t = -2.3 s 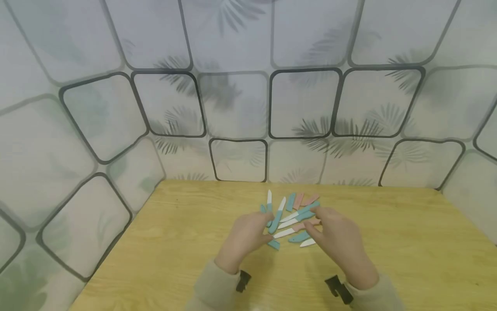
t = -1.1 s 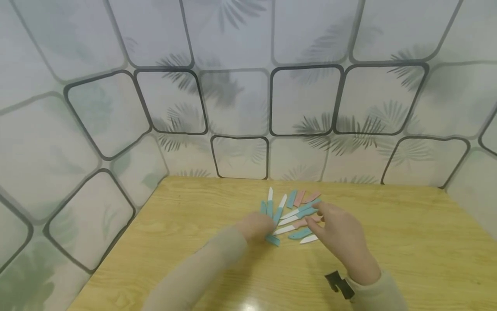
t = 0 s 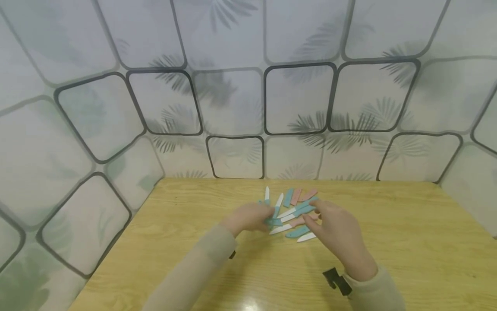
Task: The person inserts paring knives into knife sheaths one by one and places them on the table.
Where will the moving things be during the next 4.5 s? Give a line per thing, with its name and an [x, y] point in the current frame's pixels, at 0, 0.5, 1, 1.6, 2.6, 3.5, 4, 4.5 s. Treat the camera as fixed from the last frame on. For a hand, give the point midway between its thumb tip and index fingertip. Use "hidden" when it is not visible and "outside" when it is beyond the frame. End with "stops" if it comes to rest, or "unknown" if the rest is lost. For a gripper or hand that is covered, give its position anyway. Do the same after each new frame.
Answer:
teal knife sheath: [272, 222] [265, 210] [261, 200] [249, 191] [241, 192] [233, 189] stops
left hand: [268, 226] [269, 213] [263, 198] [247, 188] [236, 181] [230, 178] stops
right hand: [306, 212] [307, 211] [307, 210] [308, 211] [304, 214] [292, 213] [280, 213] [272, 219]

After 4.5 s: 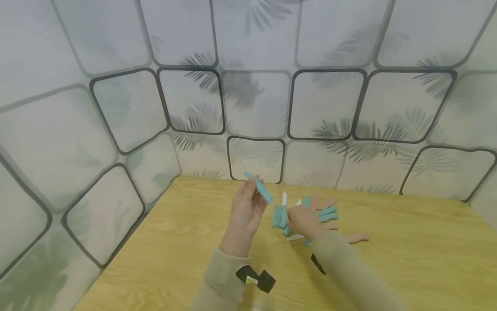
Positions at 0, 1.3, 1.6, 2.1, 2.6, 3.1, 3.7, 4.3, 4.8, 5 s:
teal-handled paring knife: [291, 218] [296, 211] [298, 212] [304, 209] [310, 200] [306, 201] [297, 210] [299, 213] stops
right hand: [292, 224] [296, 217] [299, 217] [309, 213] [317, 216] [316, 216] [310, 224] [313, 229] stops

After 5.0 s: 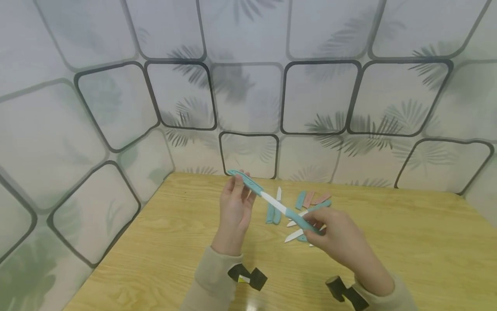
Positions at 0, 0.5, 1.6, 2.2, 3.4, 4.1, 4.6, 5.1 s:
teal knife sheath: [247, 181] [253, 182] [266, 188] [270, 190] [273, 191] [277, 180] stops
teal-handled paring knife: [289, 213] [289, 213] [291, 210] [292, 210] [293, 209] [295, 201] [295, 201] [292, 204]
left hand: [241, 172] [248, 173] [261, 178] [265, 180] [269, 182] [292, 195] [291, 194] [286, 194]
right hand: [304, 228] [303, 228] [305, 226] [305, 226] [305, 224] [305, 219] [303, 217] [304, 210]

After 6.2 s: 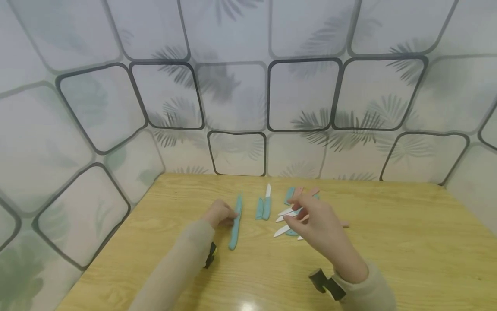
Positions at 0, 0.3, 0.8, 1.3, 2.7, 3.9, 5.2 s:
teal knife sheath: [260, 209] [260, 209] [260, 209] [260, 209] hidden [269, 203] [255, 174]
left hand: [237, 216] [235, 217] [234, 217] [235, 217] [259, 209] [262, 212] [256, 179]

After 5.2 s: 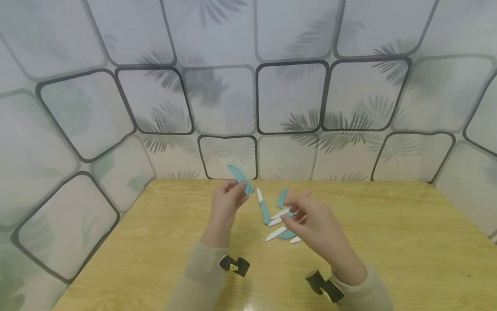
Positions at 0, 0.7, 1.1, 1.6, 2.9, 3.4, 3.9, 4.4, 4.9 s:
teal knife sheath: [241, 179] [235, 180] [229, 179] [220, 178] [212, 177] [214, 177] [217, 177] [213, 176] [207, 174]
teal-handled paring knife: [263, 206] [263, 206] [263, 206] [263, 206] [260, 205] [259, 204] [260, 205] [264, 188] [265, 189]
left hand: [245, 183] [241, 182] [237, 181] [233, 179] [229, 176] [232, 177] [233, 178] [229, 176] [220, 174]
right hand: [283, 213] [279, 213] [278, 214] [278, 212] [264, 212] [266, 212] [268, 213] [276, 203] [280, 208]

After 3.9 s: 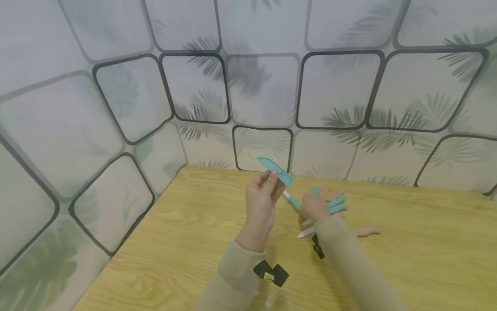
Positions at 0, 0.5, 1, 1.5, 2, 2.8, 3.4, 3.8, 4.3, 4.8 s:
teal knife sheath: [276, 170] [271, 168] [262, 167] [257, 165] [256, 165] [259, 165] [261, 166] [263, 166] [269, 169] [275, 171]
teal-handled paring knife: [294, 201] [302, 185] [306, 186] [305, 191] [303, 194] [307, 195] stops
left hand: [276, 172] [271, 170] [261, 167] [256, 166] [256, 166] [260, 167] [262, 167] [264, 168] [270, 171] [277, 173]
right hand: [301, 211] [314, 202] [322, 207] [324, 212] [325, 213] [329, 213] [329, 214] [330, 213] stops

